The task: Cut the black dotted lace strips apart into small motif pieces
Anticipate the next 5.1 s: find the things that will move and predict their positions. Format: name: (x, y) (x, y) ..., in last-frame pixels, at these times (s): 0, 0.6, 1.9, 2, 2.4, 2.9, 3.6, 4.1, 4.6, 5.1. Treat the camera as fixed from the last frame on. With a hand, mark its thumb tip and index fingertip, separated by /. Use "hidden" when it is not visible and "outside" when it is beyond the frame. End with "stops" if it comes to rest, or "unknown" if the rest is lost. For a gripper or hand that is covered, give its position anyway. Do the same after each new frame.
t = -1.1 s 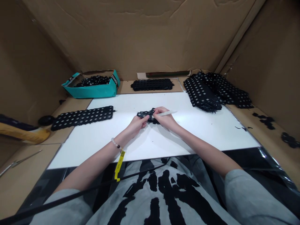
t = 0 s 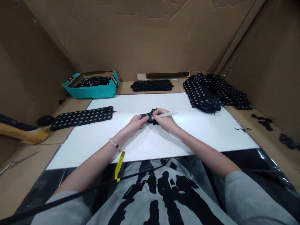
black dotted lace strip: (150, 117) (152, 117) (152, 114) (150, 114) (152, 92) (138, 125) stops
slim white pen-like tool: (166, 114) (169, 111) (181, 100) (175, 104) (177, 107) (179, 111) stops
small black ring piece: hidden hidden hidden hidden hidden hidden hidden hidden (140, 106) (128, 102)
left hand: (151, 117)/(144, 122) (149, 119)/(143, 122) (143, 112)/(142, 112) (136, 107)/(135, 108) (130, 81)/(134, 86) (105, 123)/(103, 121) (159, 118)/(159, 119) (150, 115)/(150, 112) (140, 107)/(142, 106) (155, 119)/(153, 117)
right hand: (155, 116)/(154, 118) (158, 114)/(158, 116) (170, 106)/(164, 100) (174, 108)/(171, 104) (160, 116)/(153, 102) (166, 121)/(161, 118) (158, 118)/(160, 119) (158, 117)/(159, 115) (158, 118)/(157, 115) (155, 117)/(156, 120)

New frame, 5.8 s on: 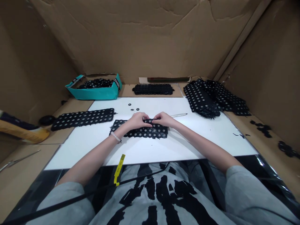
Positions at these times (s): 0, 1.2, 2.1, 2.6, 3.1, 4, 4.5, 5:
black dotted lace strip: (140, 130) (141, 130) (143, 130) (142, 129) (144, 130) (146, 130) (147, 128) (147, 131)
left hand: (151, 125)/(149, 122) (148, 125)/(147, 121) (148, 124)/(145, 123) (136, 114)/(138, 113) (145, 125)/(142, 123) (144, 123)/(143, 119) (133, 109)/(134, 108) (143, 122)/(141, 120)
right hand: (151, 122)/(153, 124) (148, 121)/(147, 122) (148, 123)/(149, 124) (149, 122)/(150, 125) (146, 122)/(147, 124) (146, 121)/(145, 122) (148, 121)/(148, 123) (143, 121)/(143, 123)

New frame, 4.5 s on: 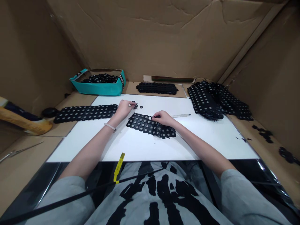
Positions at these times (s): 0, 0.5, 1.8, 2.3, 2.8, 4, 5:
left hand: (136, 107)/(138, 105) (146, 120)/(144, 117) (147, 118)/(146, 116) (140, 108)/(140, 108) (135, 105)/(135, 105) (146, 114)/(147, 114) (143, 106)/(141, 108)
right hand: (152, 119)/(151, 121) (146, 119)/(147, 121) (147, 117)/(147, 118) (149, 117)/(149, 118) (150, 118)/(152, 120) (148, 118)/(149, 114) (149, 115)/(150, 118)

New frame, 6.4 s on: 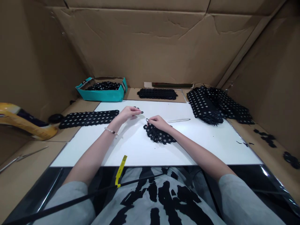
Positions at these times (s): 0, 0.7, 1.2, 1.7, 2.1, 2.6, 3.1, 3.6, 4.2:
left hand: (141, 113)/(139, 114) (150, 121)/(148, 120) (133, 109)/(134, 106) (148, 118)/(148, 118) (137, 110)/(136, 109) (144, 113)/(144, 114) (150, 120)/(148, 117) (132, 108)/(134, 108) (150, 120)/(149, 120)
right hand: (149, 122)/(149, 127) (150, 118)/(150, 121) (149, 121)/(150, 123) (150, 122)/(151, 122) (150, 121)/(152, 123) (151, 123)/(152, 123) (149, 120)/(151, 122) (151, 124)/(152, 122) (150, 123)/(153, 124)

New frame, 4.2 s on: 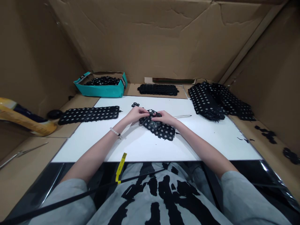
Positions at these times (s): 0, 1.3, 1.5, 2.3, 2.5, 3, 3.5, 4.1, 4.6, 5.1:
black dotted lace strip: (157, 126) (156, 126) (158, 127) (154, 123) (152, 123) (153, 125) (150, 121) (153, 122) (149, 118) (150, 118)
left hand: (150, 115)/(149, 115) (133, 103)/(134, 99) (151, 117)/(151, 114) (146, 112)/(148, 110) (139, 106)/(141, 106) (152, 119)/(151, 115) (131, 104)/(131, 102) (150, 116)/(150, 115) (132, 105)/(133, 105) (152, 117)/(151, 115)

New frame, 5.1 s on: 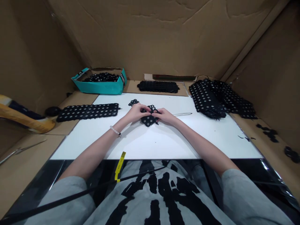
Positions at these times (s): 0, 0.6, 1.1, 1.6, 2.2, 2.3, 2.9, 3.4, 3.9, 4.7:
left hand: (151, 114)/(151, 113) (143, 106)/(143, 103) (145, 110)/(145, 110) (147, 112)/(148, 113) (131, 100)/(133, 100) (129, 100)/(131, 99) (151, 114)/(151, 116) (135, 100)/(136, 101) (153, 120)/(151, 117) (152, 116)/(151, 114)
right hand: (151, 115)/(153, 117) (149, 113)/(153, 117) (150, 116)/(153, 118) (150, 111)/(151, 115) (151, 115)/(155, 118) (151, 115)/(154, 118) (152, 117)/(153, 118) (154, 114)/(157, 115) (152, 116)/(156, 113) (151, 114)/(154, 111)

